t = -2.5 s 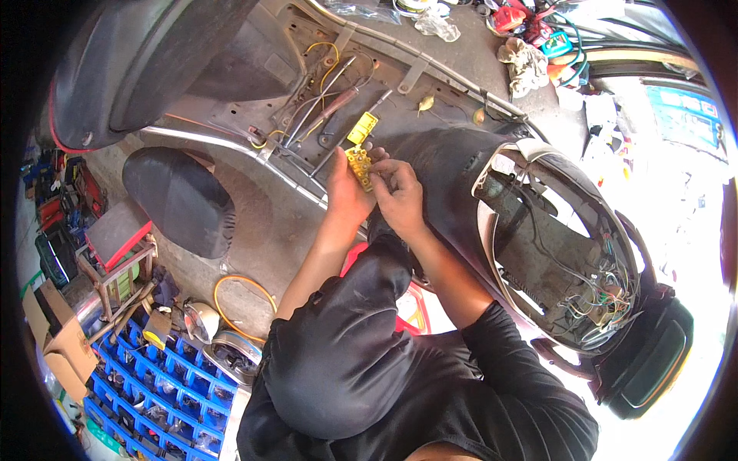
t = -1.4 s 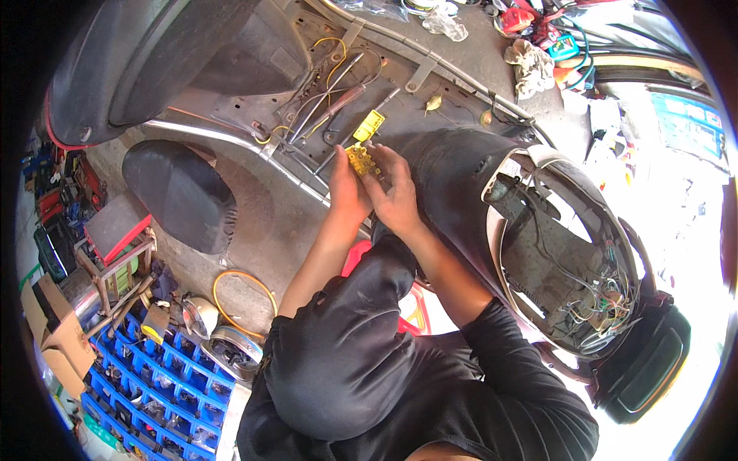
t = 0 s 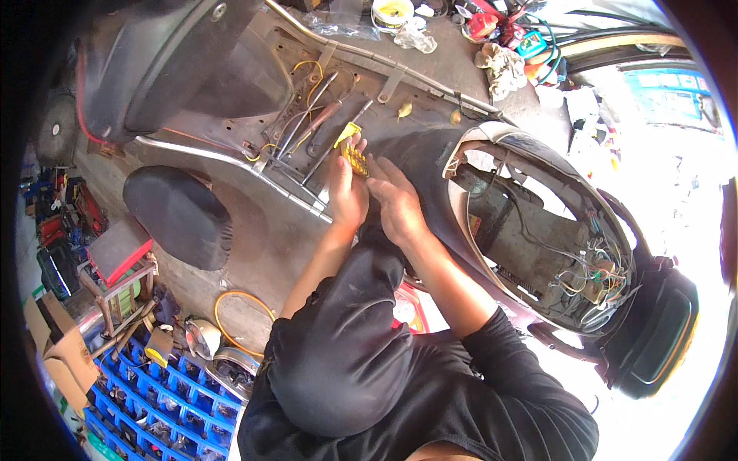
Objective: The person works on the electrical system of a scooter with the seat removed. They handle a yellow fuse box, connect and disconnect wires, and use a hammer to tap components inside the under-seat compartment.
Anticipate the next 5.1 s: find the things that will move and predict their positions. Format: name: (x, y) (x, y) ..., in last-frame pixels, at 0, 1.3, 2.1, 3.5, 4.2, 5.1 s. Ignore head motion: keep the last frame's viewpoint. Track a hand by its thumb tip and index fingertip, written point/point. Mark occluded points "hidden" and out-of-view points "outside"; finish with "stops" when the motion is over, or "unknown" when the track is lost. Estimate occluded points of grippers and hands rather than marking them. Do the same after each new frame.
yellow terminal block: (354, 159) (296, 133) (406, 137) (520, 198) (526, 208) (524, 214)
T-handle socket wrench: (307, 109) (316, 108) (399, 98) (634, 234) (627, 245) (604, 234)
left hand: (337, 158)/(349, 136) (294, 139)/(290, 137) (469, 124)/(463, 133) (540, 176)/(537, 183) (538, 174)/(542, 198) (539, 184)/(538, 206)
right hand: (375, 181)/(381, 159) (385, 220)/(385, 213) (471, 240)/(507, 181) (630, 253)/(641, 249) (620, 245)/(628, 236) (606, 244)/(613, 238)

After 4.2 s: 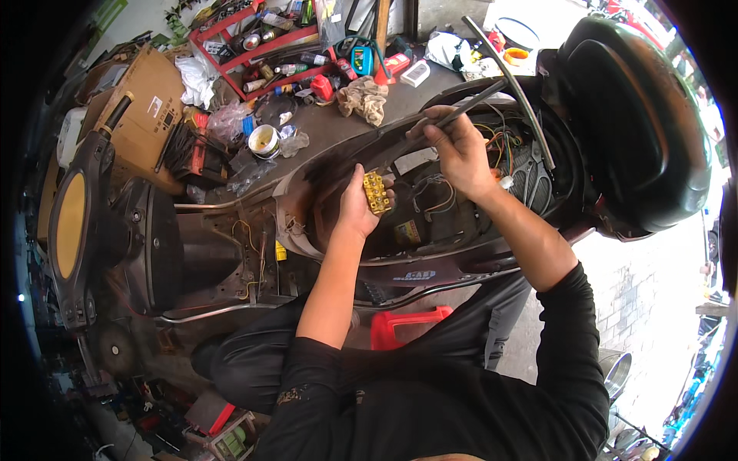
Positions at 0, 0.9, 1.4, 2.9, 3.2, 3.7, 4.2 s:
T-handle socket wrench: (453, 115) (429, 138) (441, 119) (455, 122) (446, 126) (438, 137) (435, 137)
left hand: (356, 166)/(381, 173) (369, 168)/(388, 180) (362, 169)/(381, 185) (372, 172)/(378, 179) (371, 175)/(377, 181) (373, 178)/(380, 181) (369, 171)/(378, 180)
right hand: (429, 129)/(426, 115) (409, 149)/(423, 134) (424, 137)/(424, 104) (442, 124)/(439, 112) (438, 124)/(436, 113) (432, 141)/(426, 130) (424, 137)/(433, 114)

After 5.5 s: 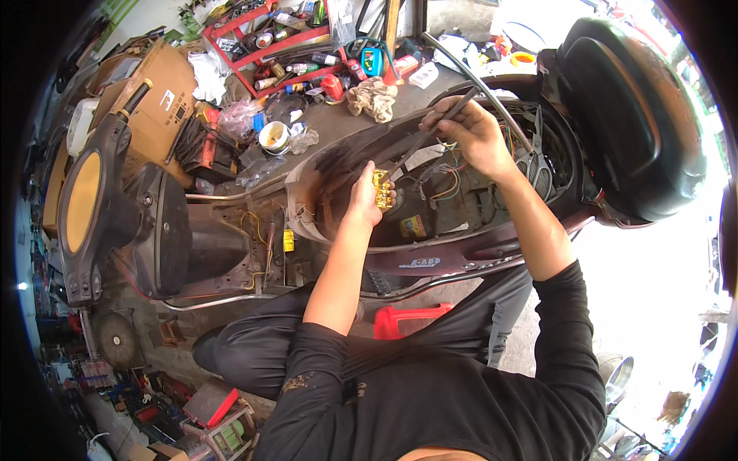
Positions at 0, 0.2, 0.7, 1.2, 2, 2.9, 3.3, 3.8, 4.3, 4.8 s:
yellow terminal block: (382, 189) (380, 187) (376, 185) (376, 185) (361, 188) (368, 189) (371, 186) stops
T-handle socket wrench: (438, 124) (439, 124) (438, 123) (435, 130) (435, 125) (432, 124) (436, 123) (440, 130) (437, 143) (435, 136)
left hand: (370, 163)/(384, 175) (362, 161)/(381, 172) (357, 163)/(379, 170) (359, 162)/(377, 172) (346, 163)/(365, 173) (353, 160)/(373, 175) stops
right hand: (442, 123)/(436, 109) (447, 123)/(440, 109) (446, 122)/(439, 107) (442, 136)/(427, 127) (422, 130)/(421, 104) (415, 131)/(436, 123) (431, 133)/(427, 118) (441, 124)/(438, 115) (441, 142)/(428, 128) (433, 125)/(436, 110)

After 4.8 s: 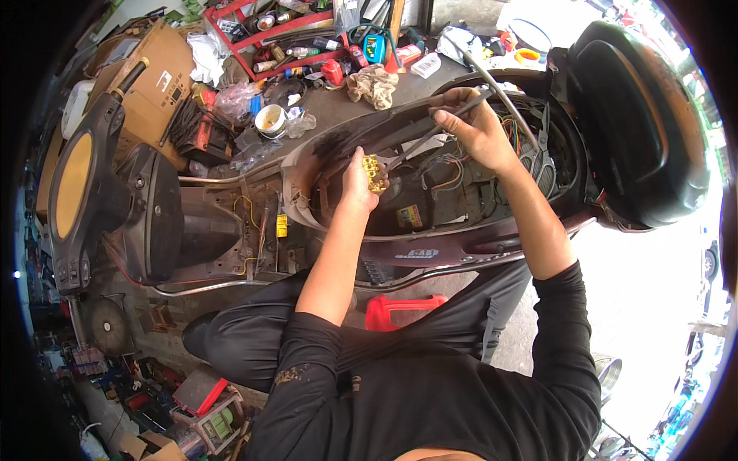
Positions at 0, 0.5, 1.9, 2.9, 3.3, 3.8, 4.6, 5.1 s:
yellow terminal block: (375, 174) (375, 173) (266, 130) (290, 228) (270, 272) (282, 253) (286, 245) (293, 247)
yellow plastic cover: (281, 226) (281, 226) (281, 226) (292, 221) (280, 259) (296, 238) (297, 241) (298, 244)
T-handle socket wrench: (442, 126) (447, 128) (429, 126) (259, 219) (301, 226) (284, 217) stops
left hand: (358, 148)/(375, 157) (358, 148)/(375, 157) (276, 106)/(286, 112) (294, 230)/(284, 228) (278, 264)/(277, 260) (292, 247)/(289, 245) (264, 235)/(286, 227) (288, 235)/(294, 229)
right hand: (440, 114)/(443, 99) (440, 114)/(446, 100) (475, 100)/(472, 88) (269, 204)/(265, 196) (300, 218)/(304, 205) (290, 232)/(292, 231) (293, 240)/(290, 227) (296, 241)/(289, 227)

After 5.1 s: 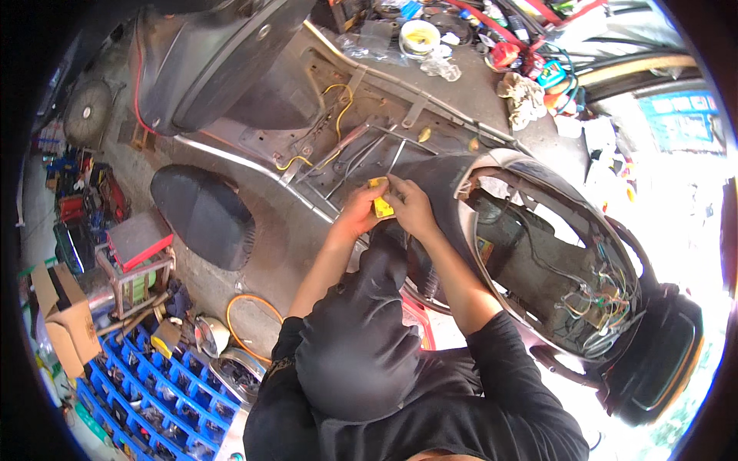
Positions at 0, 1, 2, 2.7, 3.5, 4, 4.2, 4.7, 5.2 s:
yellow terminal block: (377, 198) (395, 202) (398, 197) (394, 202) (393, 203) (393, 206) (394, 204) (389, 201) (387, 195)
yellow plastic cover: (382, 197) (394, 199) (400, 195) (395, 200) (395, 201) (395, 203) (396, 202) (387, 194) (381, 194)
left hand: (384, 182)/(392, 179) (351, 167)/(349, 164) (386, 186)/(388, 186) (388, 191)/(385, 188) (386, 196)/(387, 190) (388, 198)/(388, 192) (387, 195)/(387, 190) (391, 194)/(396, 177) (403, 203)/(392, 171)
right hand: (388, 196)/(390, 175) (395, 201)/(401, 191) (399, 198)/(403, 187) (396, 202)/(397, 191) unknown

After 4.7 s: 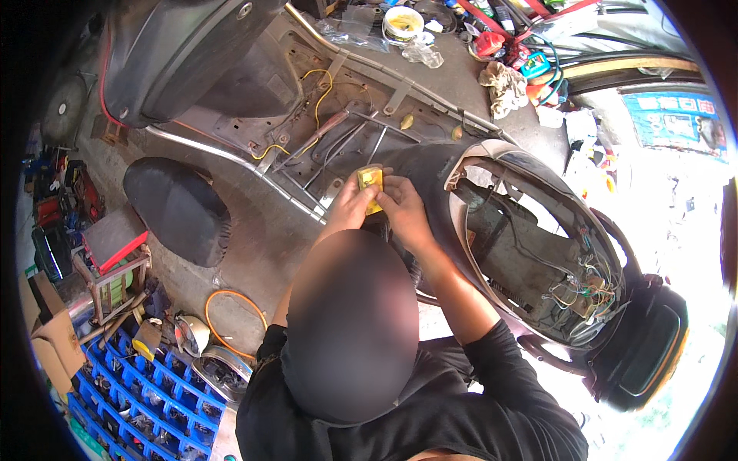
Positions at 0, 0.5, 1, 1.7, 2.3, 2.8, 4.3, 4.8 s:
yellow terminal block: (371, 192) (370, 186) (370, 188) (373, 196) (372, 196) (371, 194) (540, 235) (515, 235)
yellow plastic cover: (370, 186) (366, 185) (365, 187) (368, 196) (368, 195) (367, 193) (546, 231) (518, 235)
brown-handled screwdriver: (324, 129) (324, 129) (324, 129) (324, 129) (324, 129) (324, 129) (546, 200) (605, 257)
left hand: (373, 185)/(379, 167) (387, 195)/(375, 161) (385, 195)/(376, 166) (395, 211)/(381, 171) (395, 213)/(385, 171) (392, 208)/(383, 172) (535, 260)/(558, 242) (535, 242)/(534, 226)
right hand: (377, 192)/(384, 177) (384, 187)/(386, 163) (380, 188)/(383, 169) (380, 187)/(382, 169) (379, 188)/(385, 165) (375, 185)/(387, 159) (567, 258)/(563, 235) (609, 279)/(613, 269)

